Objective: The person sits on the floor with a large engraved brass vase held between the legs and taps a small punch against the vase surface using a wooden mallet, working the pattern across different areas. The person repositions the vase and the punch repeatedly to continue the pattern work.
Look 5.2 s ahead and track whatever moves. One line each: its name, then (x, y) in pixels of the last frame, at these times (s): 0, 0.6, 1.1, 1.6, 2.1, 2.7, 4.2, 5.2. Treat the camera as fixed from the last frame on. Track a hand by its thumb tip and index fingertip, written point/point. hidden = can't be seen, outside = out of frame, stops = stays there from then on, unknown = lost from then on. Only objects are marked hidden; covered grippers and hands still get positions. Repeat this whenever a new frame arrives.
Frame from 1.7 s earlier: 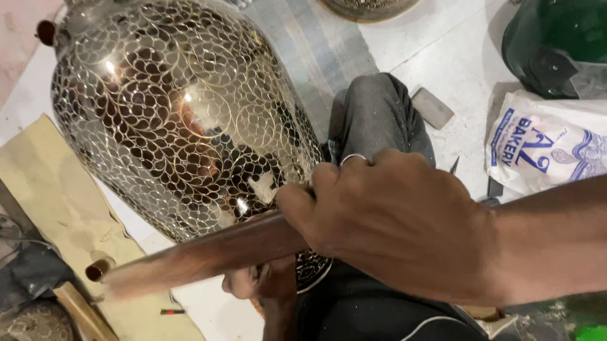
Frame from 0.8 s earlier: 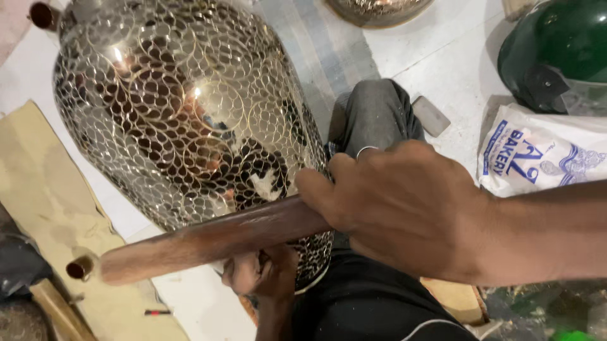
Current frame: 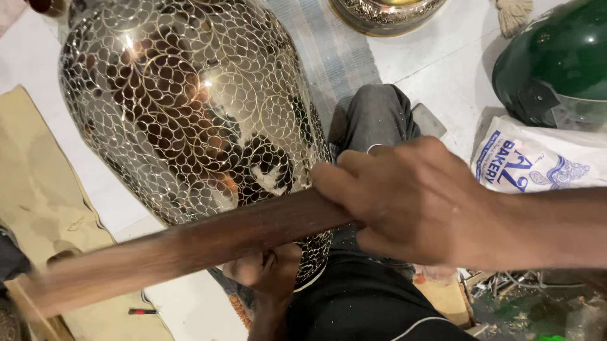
long wooden mallet stick: (204, 246) (196, 230) (201, 229) (213, 239) (209, 238) (224, 221) (229, 257) (201, 258)
small metal punch: (267, 258) (270, 254) (267, 249) (263, 257) (261, 255) (240, 270) hidden hidden
left hand: (272, 224)/(265, 213) (273, 228)/(267, 215) (271, 227)/(271, 226) (271, 226)/(270, 231) (266, 230)/(267, 225) (254, 233)/(237, 231) (272, 231)/(268, 246) (271, 231)/(263, 235)
right hand: (351, 203)/(335, 193) (380, 212)/(362, 199) (378, 203)/(355, 197) (365, 194)/(341, 194) (359, 190)/(338, 190) (385, 218)/(348, 196) (345, 222)/(362, 209) (363, 222)/(349, 201)

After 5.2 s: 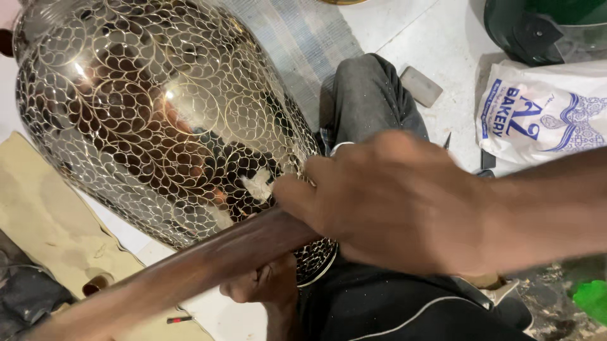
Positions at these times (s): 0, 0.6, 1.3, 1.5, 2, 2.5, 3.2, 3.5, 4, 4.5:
long wooden mallet stick: (194, 273) (183, 272) (177, 255) (196, 236) (278, 120) (281, 164) (236, 204) (230, 209) (261, 202) (230, 208)
small metal punch: hidden hidden (263, 259) (271, 245) (294, 205) (292, 210) (282, 249) (281, 249) (281, 248) (279, 236)
left hand: (271, 229)/(265, 234) (267, 231)/(262, 245) (277, 238)/(269, 238) (258, 228)/(251, 216) (279, 208)/(286, 176) (273, 211)/(285, 189) (273, 231)/(279, 226) (281, 233)/(281, 231) (275, 227)/(284, 216) (274, 231)/(282, 224)
right hand: (354, 207)/(337, 188) (328, 202)/(309, 201) (334, 202)/(308, 208) (355, 186)/(327, 189) (342, 181)/(345, 164) (392, 164)/(371, 143) (397, 170)/(374, 151) (382, 182)/(368, 168) (400, 174)/(383, 169) (394, 188)/(375, 178)

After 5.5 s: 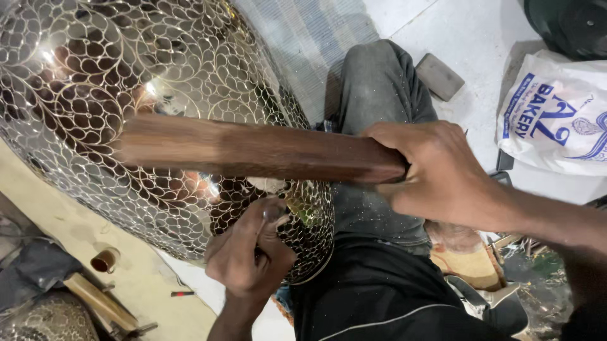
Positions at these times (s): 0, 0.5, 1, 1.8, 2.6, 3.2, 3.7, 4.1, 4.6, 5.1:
long wooden mallet stick: (261, 152) (210, 225) (208, 187) (233, 212) (207, 196) (202, 200) (199, 173) (230, 191) (234, 179) (257, 116)
small metal punch: (269, 218) (261, 254) (259, 233) (259, 244) (257, 241) (256, 241) (258, 226) (258, 230) (259, 229) (252, 215)
left hand: (258, 212)/(263, 195) (255, 228)/(260, 227) (256, 214)/(263, 207) (257, 219)/(259, 205) (258, 225)/(258, 211) (257, 225)/(251, 203) (253, 216)/(255, 202) (253, 217)/(252, 190) (270, 219)/(258, 204) (247, 205)/(244, 194)
right hand: (385, 181)/(363, 156) (362, 197)/(349, 185) (375, 176)/(340, 145) (376, 177)/(358, 162) (375, 187)/(359, 175) (375, 186)/(364, 177) (371, 178)/(357, 158) (380, 169)/(362, 161) (388, 169)/(376, 158) (340, 197)/(343, 166)

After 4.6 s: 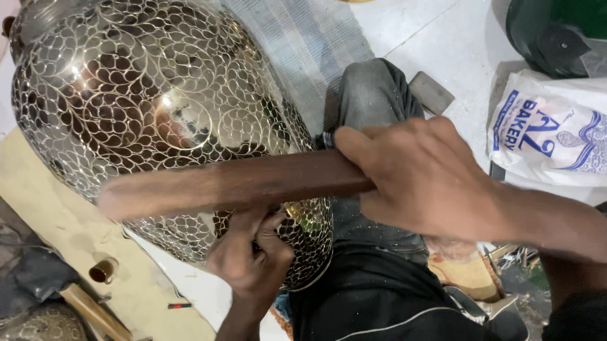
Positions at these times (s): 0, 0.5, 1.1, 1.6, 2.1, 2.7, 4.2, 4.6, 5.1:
long wooden mallet stick: (237, 185) (260, 127) (232, 225) (200, 220) (185, 195) (211, 188) (276, 149) (184, 277) (178, 275)
small metal punch: (260, 232) (254, 218) (256, 251) (255, 248) (259, 248) hidden (241, 227) hidden hidden
left hand: (270, 224)/(260, 208) (249, 209)/(246, 199) (251, 228)/(257, 215) (253, 222)/(258, 221) (254, 221)/(263, 221) (258, 216)/(266, 200) (253, 221)/(228, 214) (242, 227)/(231, 221) (255, 224)/(240, 218)
right hand: (382, 177)/(371, 166) (338, 204)/(340, 174) (390, 195)/(360, 174) (394, 203)/(368, 188) (377, 202)/(356, 177) (383, 187)/(359, 172) (337, 204)/(338, 183) (341, 225)/(310, 192) (318, 213)/(325, 195)

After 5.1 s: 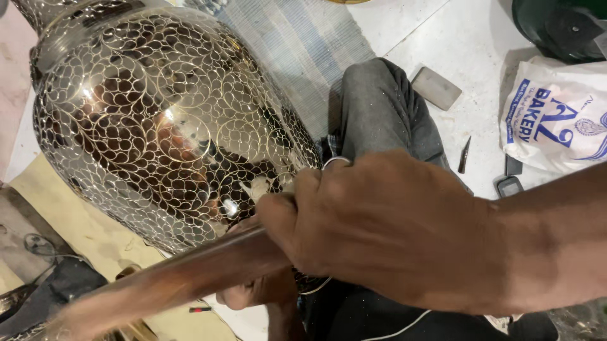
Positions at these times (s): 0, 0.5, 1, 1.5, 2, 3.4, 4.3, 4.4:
long wooden mallet stick: (185, 279) (169, 299) (180, 276) (165, 312) (164, 306) (186, 253) (255, 188) (226, 212)
small metal punch: hidden hidden hidden (249, 227) (251, 223) (266, 253) (248, 236) (255, 250)
left hand: (263, 228)/(249, 222) (274, 231)/(260, 223) (277, 222)/(258, 220) (281, 221)/(262, 217) (279, 219)/(267, 216) (275, 223)/(276, 239) (251, 235)/(243, 217) (249, 235)/(239, 221)
right hand: (318, 215)/(325, 197) (326, 221)/(311, 204) (348, 240)/(316, 192) (326, 256)/(286, 228) (296, 248)/(287, 227) (382, 203)/(356, 192) (369, 214)/(348, 184) (376, 212)/(341, 174)

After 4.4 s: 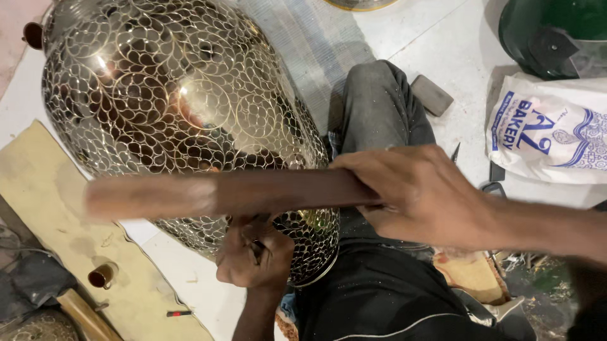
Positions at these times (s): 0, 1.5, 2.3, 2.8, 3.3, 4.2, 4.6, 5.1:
long wooden mallet stick: (232, 193) (178, 235) (198, 223) (198, 223) (208, 211) (159, 232) (158, 242) (398, 134)
small metal punch: (256, 237) (252, 250) (254, 243) (258, 239) (260, 237) (265, 246) (265, 242) (177, 243)
left hand: (251, 221)/(242, 207) (265, 218)/(261, 219) (261, 219)/(260, 213) (271, 215)/(269, 216) (264, 211)/(261, 202) (273, 219)/(265, 211) (268, 215)/(259, 200) (189, 235)/(170, 240)
right hand: (380, 201)/(349, 162) (370, 203)/(327, 169) (357, 192)/(330, 171) (363, 190)/(334, 172) (362, 193)/(337, 168) (344, 206)/(318, 182) (357, 202)/(333, 194) (375, 182)/(381, 180)

